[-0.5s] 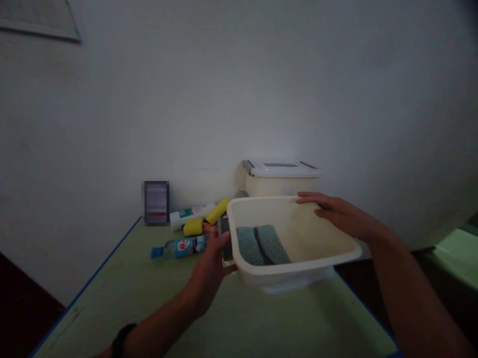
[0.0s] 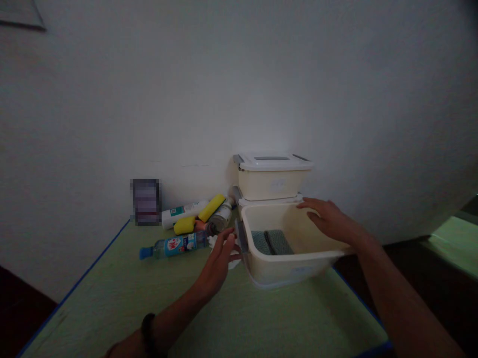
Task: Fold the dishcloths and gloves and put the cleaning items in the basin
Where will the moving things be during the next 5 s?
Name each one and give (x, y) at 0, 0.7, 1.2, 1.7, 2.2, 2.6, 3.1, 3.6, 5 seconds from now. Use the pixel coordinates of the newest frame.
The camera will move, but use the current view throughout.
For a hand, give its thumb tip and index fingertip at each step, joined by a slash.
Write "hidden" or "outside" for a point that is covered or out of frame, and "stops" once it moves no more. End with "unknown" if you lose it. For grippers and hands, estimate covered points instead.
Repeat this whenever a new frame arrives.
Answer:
small yellow and green sponge: (184, 226) (184, 226) (184, 226) (184, 226) (184, 226) (184, 226) (191, 226) (185, 227) (191, 263)
left hand: (230, 235)/(236, 231) (188, 257)/(195, 250) (173, 244)/(177, 234) (181, 250)/(190, 243) (184, 243)/(183, 227) (189, 238)/(179, 219) (196, 232)/(188, 220) (190, 234)/(186, 225) (189, 279)/(187, 252)
right hand: (310, 214)/(296, 208) (211, 255)/(196, 239) (214, 264)/(209, 246) (217, 263)/(212, 244) (211, 264)/(211, 244) (210, 268)/(208, 247) (209, 267)/(208, 247) (208, 267)/(207, 245) (201, 282)/(197, 250)

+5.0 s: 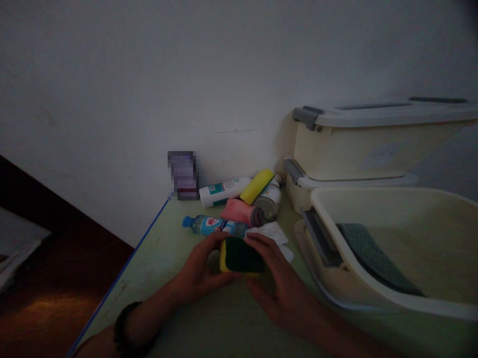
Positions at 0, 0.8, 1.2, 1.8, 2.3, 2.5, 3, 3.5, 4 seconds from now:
cream plastic basin with gray latches: (403, 254) (403, 254) (403, 254) (403, 254) (403, 254) (403, 254) (400, 250) (388, 265) (390, 268)
small yellow and green sponge: (241, 257) (243, 251) (245, 254) (245, 263) (266, 262) (382, 242) (415, 218) (399, 228) (399, 216)
folded teal dishcloth: (377, 259) (377, 259) (377, 259) (377, 259) (377, 259) (377, 259) (377, 259) (383, 266) (367, 246)
left hand: (238, 273)/(234, 241) (229, 250)/(238, 231) (236, 262)/(238, 230) (233, 264)/(241, 247) (218, 235)/(220, 226) (235, 236)/(237, 230) (344, 209)/(313, 193) (309, 230)/(291, 202) (308, 232)/(287, 206)
right hand: (254, 280)/(247, 241) (253, 278)/(255, 252) (257, 261)/(255, 237) (254, 267)/(252, 261) (277, 278)/(273, 235) (383, 265)/(397, 192) (421, 209)/(395, 194) (399, 223)/(385, 205) (403, 213)/(395, 204)

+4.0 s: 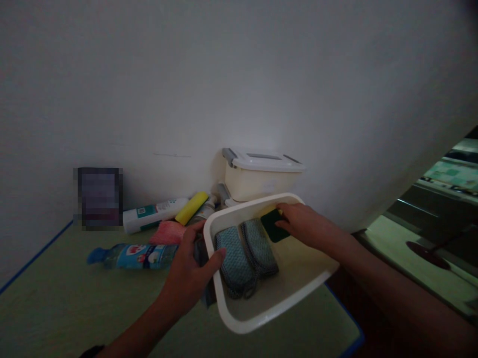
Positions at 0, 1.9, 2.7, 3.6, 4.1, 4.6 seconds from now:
cream plastic basin with gray latches: (269, 261) (272, 251) (274, 247) stops
small yellow and green sponge: (275, 226) hidden (274, 241) stops
large yellow and green sponge: (191, 208) (191, 208) (191, 208) (135, 248) (151, 290) (153, 293)
left hand: (221, 245)/(211, 226) (226, 245)/(222, 216) (212, 230)/(212, 213) (127, 264)/(123, 247) (136, 296)/(138, 265) (144, 328)/(143, 268)

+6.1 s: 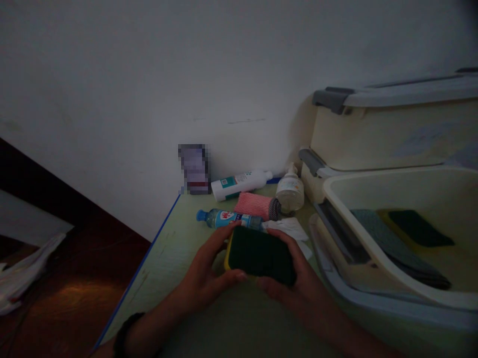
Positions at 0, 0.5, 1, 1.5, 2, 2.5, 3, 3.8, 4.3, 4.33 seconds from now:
large yellow and green sponge: (259, 256) (259, 262) (258, 253) (263, 252) (263, 255) (263, 255) (260, 264) (251, 261) (256, 270) (256, 269)
left hand: (243, 274)/(238, 225) (245, 279)/(242, 234) (240, 265)/(240, 231) (247, 270)/(250, 241) (245, 272)/(243, 232) (241, 268)/(235, 230) (240, 267)/(237, 239) (230, 258)/(232, 240) (234, 281)/(238, 258) (233, 280)/(238, 258)
right hand: (259, 279)/(270, 235) (258, 285)/(267, 239) (268, 270)/(274, 234) (268, 265)/(268, 239) (266, 270)/(271, 236) (266, 268)/(276, 240) (283, 261)/(272, 246) (267, 277)/(274, 242) (282, 260)/(271, 235) (281, 260)/(271, 235)

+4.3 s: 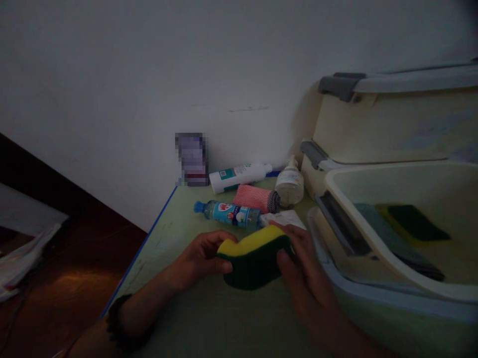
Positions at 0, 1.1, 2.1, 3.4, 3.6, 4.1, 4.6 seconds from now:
large yellow and green sponge: (254, 260) (246, 247) (251, 276) (449, 118) (429, 124) (477, 94) hidden
left hand: (230, 271)/(236, 249) (237, 274)/(231, 216) (241, 307)/(218, 213) (434, 185)/(467, 41) (406, 178)/(433, 43) (410, 142)/(446, 8) unknown
right hand: (279, 252)/(270, 226) (270, 270)/(273, 228) (283, 309)/(258, 252) (428, 171)/(438, 64) (413, 174)/(421, 77) (435, 159)/(471, 44) (455, 161)/outside

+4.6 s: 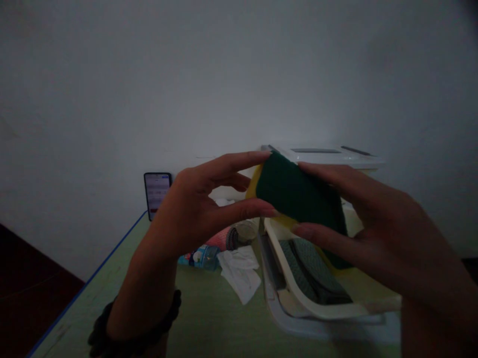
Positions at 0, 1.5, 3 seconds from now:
large yellow and green sponge: (297, 196) (303, 202) (303, 205)
left hand: (272, 215)/(273, 157) (277, 208)/(278, 168) (280, 211)/(283, 178)
right hand: (295, 229)/(299, 167) (303, 233)/(299, 174) (303, 235)/(295, 178)

